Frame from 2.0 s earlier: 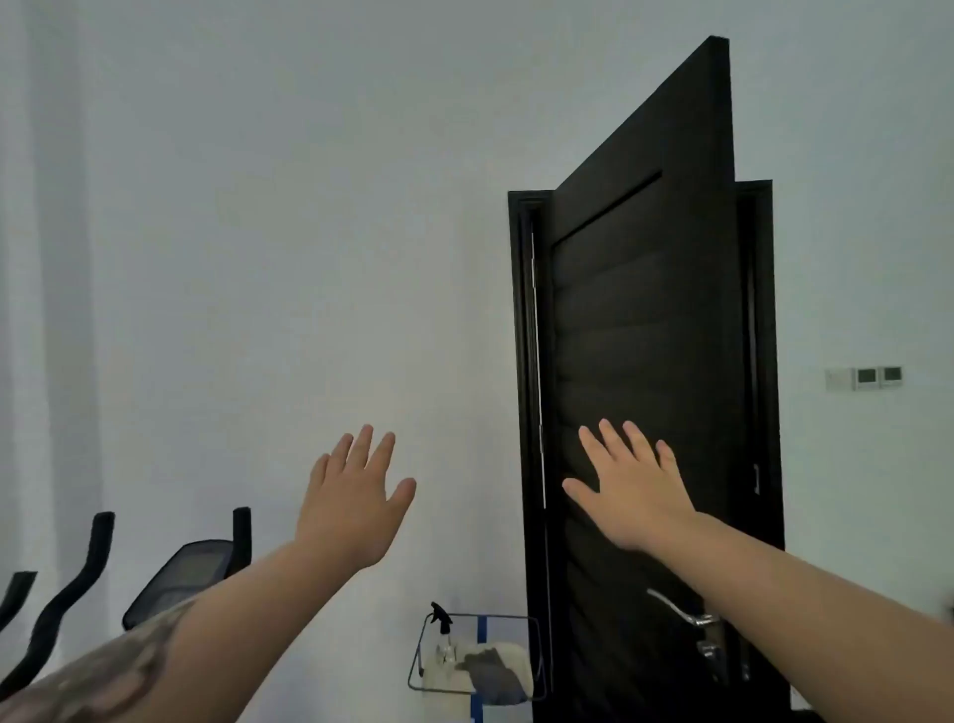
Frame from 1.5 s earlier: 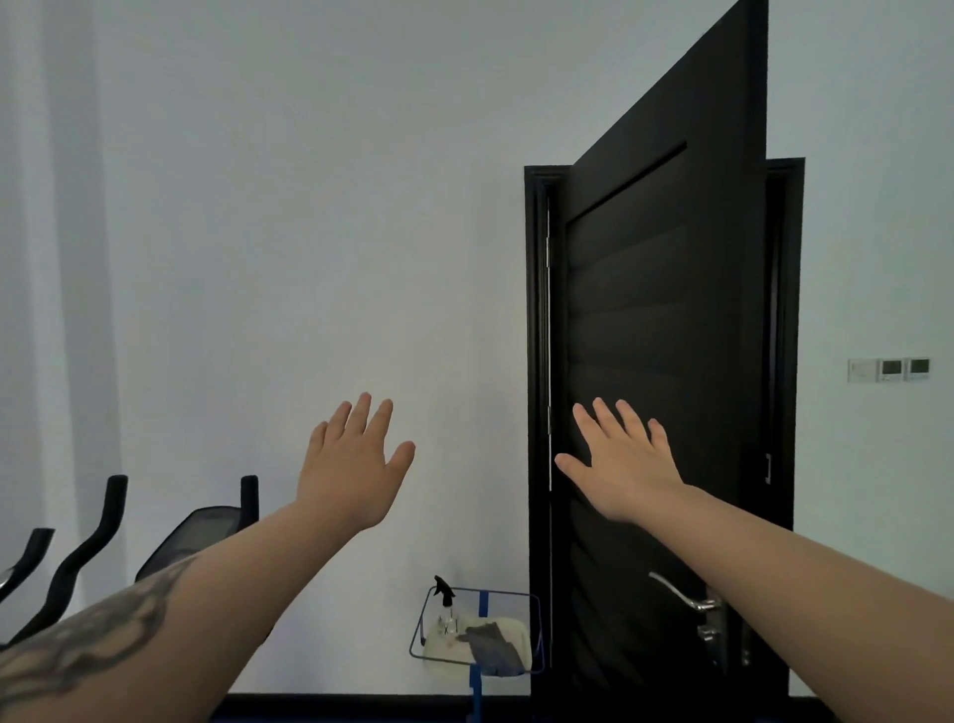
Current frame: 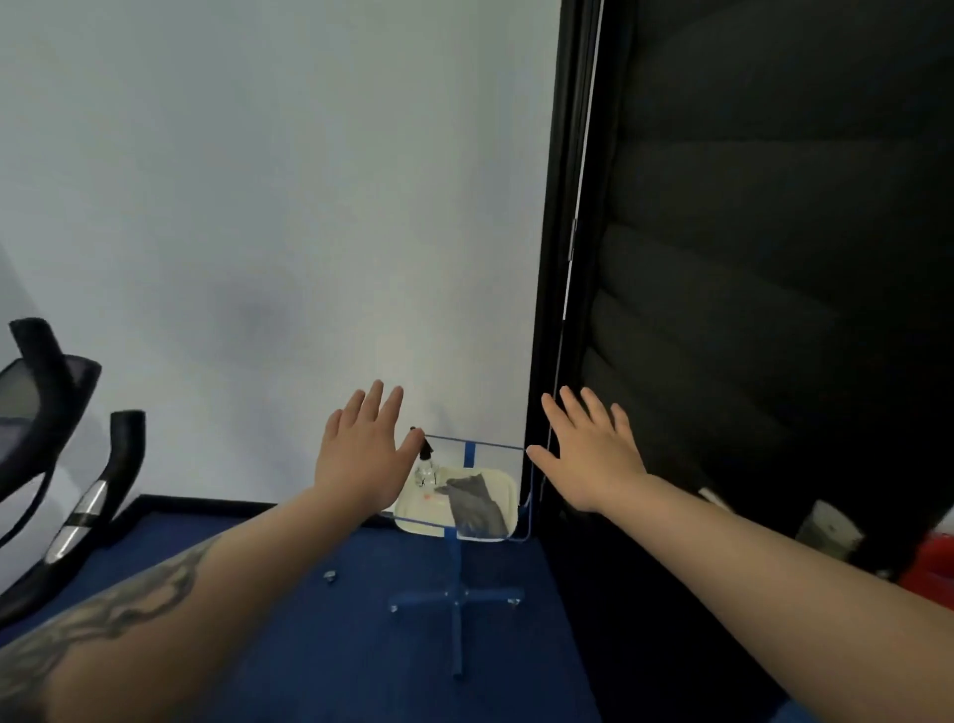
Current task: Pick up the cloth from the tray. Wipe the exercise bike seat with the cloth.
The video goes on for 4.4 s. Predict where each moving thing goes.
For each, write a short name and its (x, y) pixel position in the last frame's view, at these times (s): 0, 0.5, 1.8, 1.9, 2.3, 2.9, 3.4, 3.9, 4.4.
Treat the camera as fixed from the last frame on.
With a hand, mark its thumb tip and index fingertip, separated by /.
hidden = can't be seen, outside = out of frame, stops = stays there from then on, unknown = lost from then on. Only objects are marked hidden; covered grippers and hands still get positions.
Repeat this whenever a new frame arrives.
gray cleaning cloth: (475, 507) (475, 507) (475, 507) (475, 507) (466, 500) (456, 417) (405, 410) (309, 528) outside
left hand: (418, 423)/(397, 378) (407, 410)/(398, 383) (445, 494)/(438, 488) (444, 499)/(438, 492) (435, 492)/(430, 485) (416, 421)/(409, 413) (369, 424)/(342, 428) (263, 597)/(200, 608) outside
right hand: (531, 438)/(548, 385) (477, 425)/(493, 393) (475, 496)/(481, 487) (473, 499)/(477, 493) (476, 495)/(477, 497) (457, 403)/(458, 402) (398, 395)/(397, 394) (290, 512)/(287, 512) outside

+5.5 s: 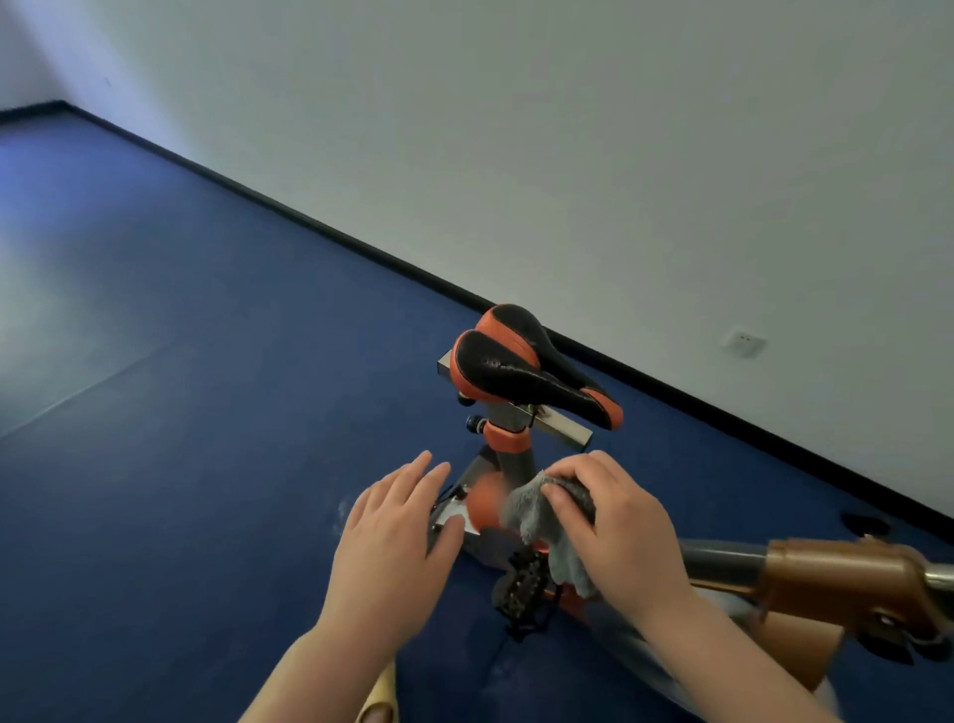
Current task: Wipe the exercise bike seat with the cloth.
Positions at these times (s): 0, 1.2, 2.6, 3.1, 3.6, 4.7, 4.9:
gray cleaning cloth: (547, 522) (515, 370) (519, 358) (496, 345) (507, 359) (591, 391) (570, 401)
left hand: (462, 504)/(449, 445) (458, 348)/(469, 319) (459, 362)/(464, 327) (450, 362)/(461, 335) (459, 354)/(475, 320) (521, 376)/(525, 348) (524, 372)/(527, 345)
right hand: (548, 487)/(547, 486) (502, 380)/(509, 356) (498, 374)/(503, 355) (474, 352)/(478, 342) (477, 368)/(487, 353) (568, 405)/(575, 376) (575, 394)/(586, 370)

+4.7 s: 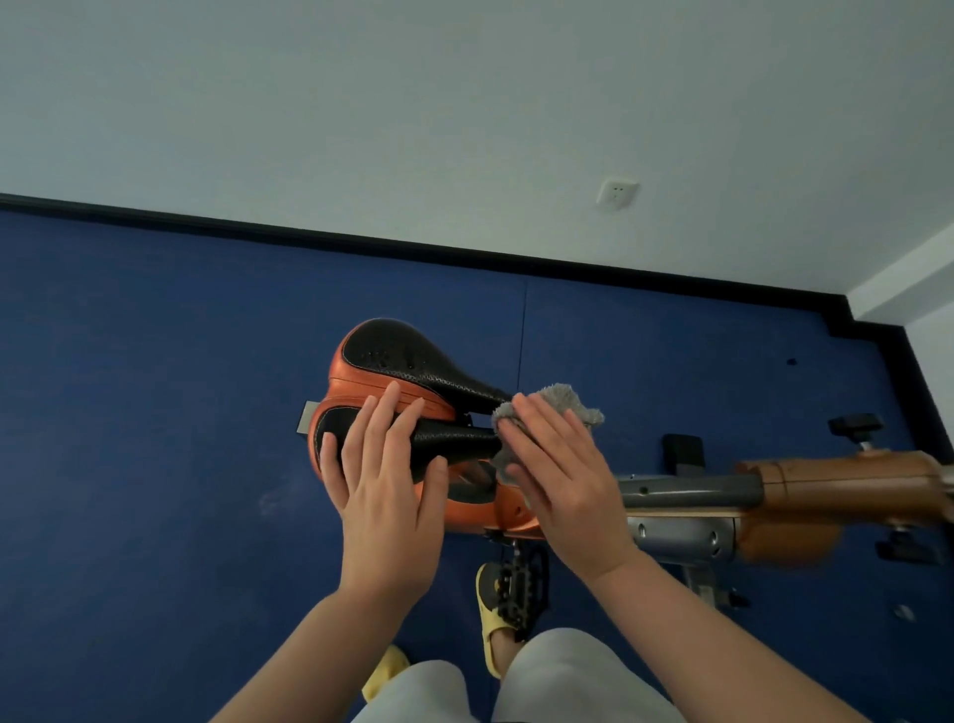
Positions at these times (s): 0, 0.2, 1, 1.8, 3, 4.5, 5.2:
gray cleaning cloth: (537, 422) (514, 448) (479, 436) (436, 417) (413, 400) (360, 395) (434, 419)
left hand: (436, 459)/(422, 406) (438, 452)/(423, 399) (444, 430)/(405, 375) (368, 390)/(367, 359) (360, 422)/(337, 375) (335, 423)/(306, 370) (382, 366)/(391, 321)
right hand: (514, 456)/(508, 412) (519, 439)/(518, 392) (481, 377)/(478, 376) (426, 365)/(427, 324) (393, 371)/(372, 309) (336, 395)/(308, 365) (399, 349)/(398, 304)

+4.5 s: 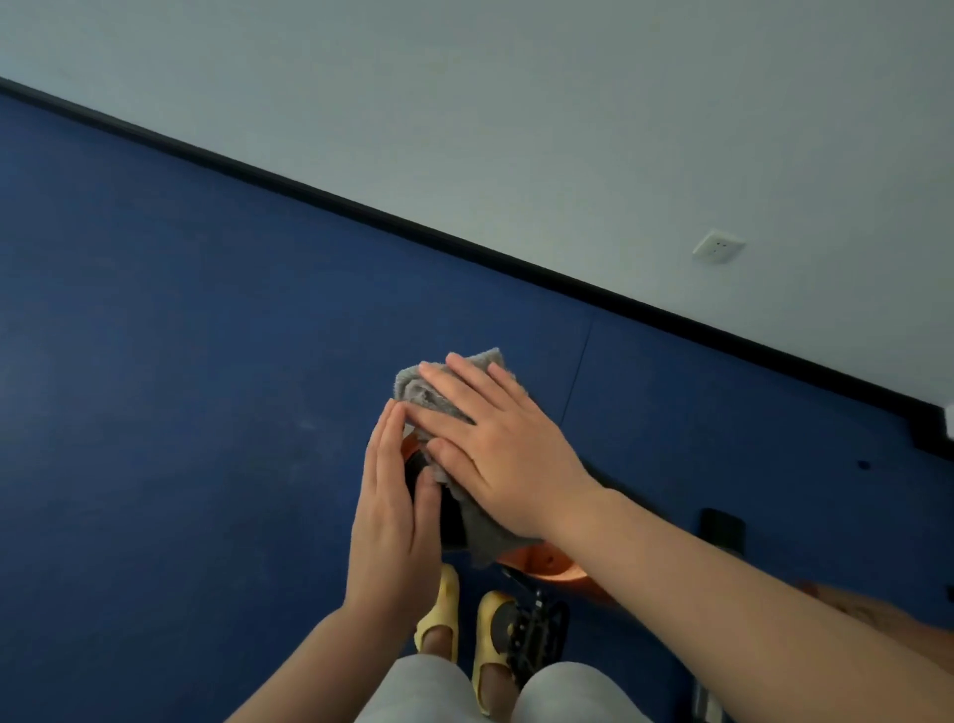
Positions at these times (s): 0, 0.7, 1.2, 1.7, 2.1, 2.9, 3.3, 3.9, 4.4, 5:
gray cleaning cloth: (455, 440) (523, 482) (524, 481) (540, 490) (528, 503) (508, 477) (501, 486) (593, 520) (612, 494) (640, 503)
left hand: (429, 468)/(409, 403) (486, 418)/(501, 369) (497, 423)/(509, 378) (507, 448)/(537, 412) (492, 432)/(520, 405) (466, 412)/(493, 385) (481, 422)/(506, 395) (528, 443)/(543, 444) (524, 432)/(549, 439) (527, 433)/(549, 441)
right hand: (433, 437)/(408, 395) (504, 400)/(508, 349) (523, 395)/(525, 360) (553, 454)/(554, 414) (542, 443)/(547, 403) (509, 372)/(499, 356) (525, 386)/(522, 364) (657, 488)/(645, 487) (623, 492)/(680, 495) (684, 508)/(733, 540)

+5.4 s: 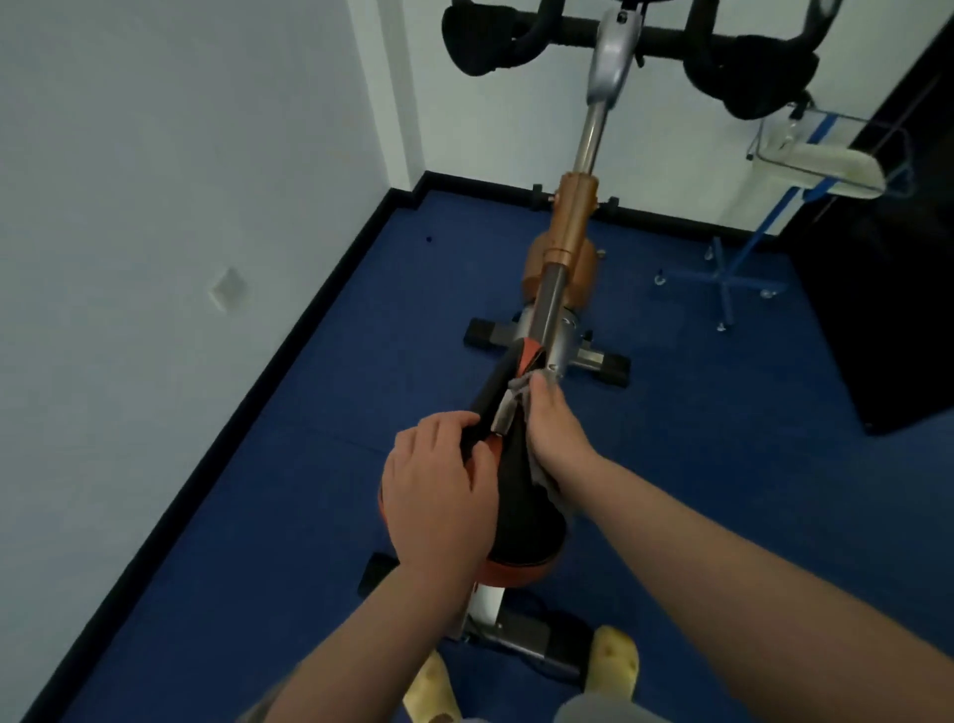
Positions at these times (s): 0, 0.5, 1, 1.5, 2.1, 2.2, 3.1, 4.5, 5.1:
gray cleaning cloth: (525, 425) (530, 457) (524, 505) (535, 481) (531, 491) (528, 507) (477, 549) (528, 575) (509, 540)
left hand: (481, 444)/(481, 421) (467, 446)/(484, 412) (462, 445)/(484, 415) (461, 453)/(480, 418) (472, 452)/(497, 408) (473, 457)/(502, 418) (472, 464)/(518, 450) (487, 473)/(537, 490) (487, 474)/(536, 491)
right hand: (534, 370)/(530, 377) (545, 428)/(523, 432) (516, 519)/(546, 467) (524, 477)/(552, 438) (540, 484)/(556, 460) (513, 520)/(551, 494) (452, 521)/(520, 579) (500, 550)/(558, 593) (497, 529)/(554, 570)

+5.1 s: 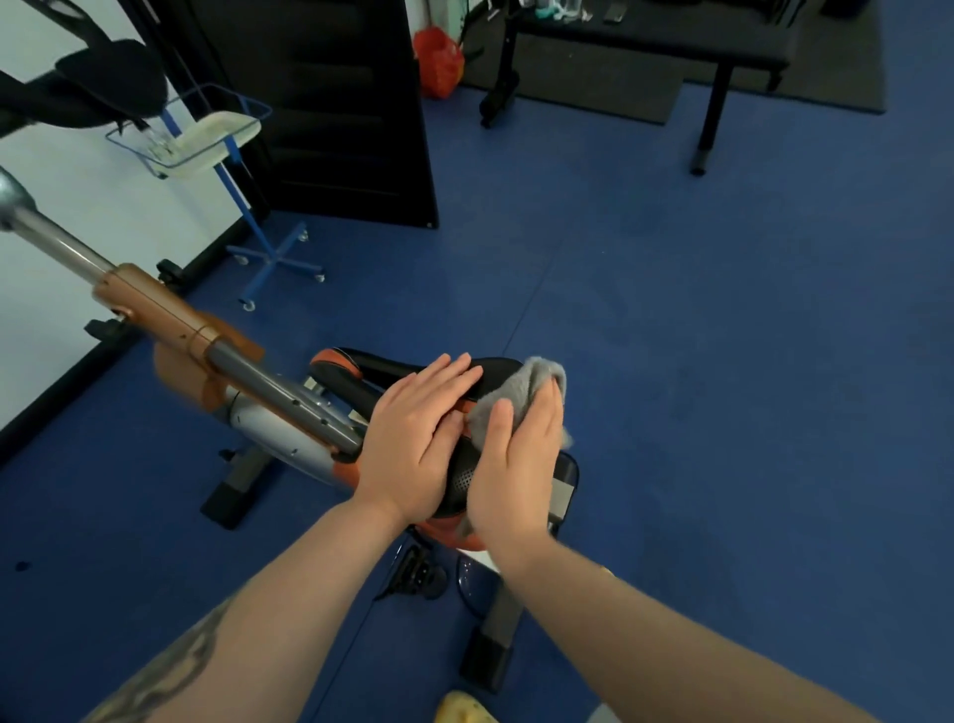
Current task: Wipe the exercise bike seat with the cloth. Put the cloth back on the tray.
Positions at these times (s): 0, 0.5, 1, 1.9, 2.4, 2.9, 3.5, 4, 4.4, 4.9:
gray cleaning cloth: (514, 397) (488, 384) (522, 386) (720, 188) (690, 102) (548, 56) (415, 2) (303, 1) outside (208, 31)
left hand: (455, 405)/(478, 364) (445, 397)/(461, 355) (452, 417)/(427, 387) (627, 243)/(606, 233) (626, 170)/(604, 158) (487, 102)/(469, 99) (377, 19)/(365, 23) (269, 27)/(260, 29) (191, 6)/(188, 9) (175, 43)/(175, 49)
right hand: (506, 399)/(540, 367) (507, 368)/(488, 346) (513, 379)/(494, 356) (708, 179)/(683, 179) (675, 94)/(657, 91) (537, 53)/(523, 52) outside outside outside (200, 28)/(190, 28)

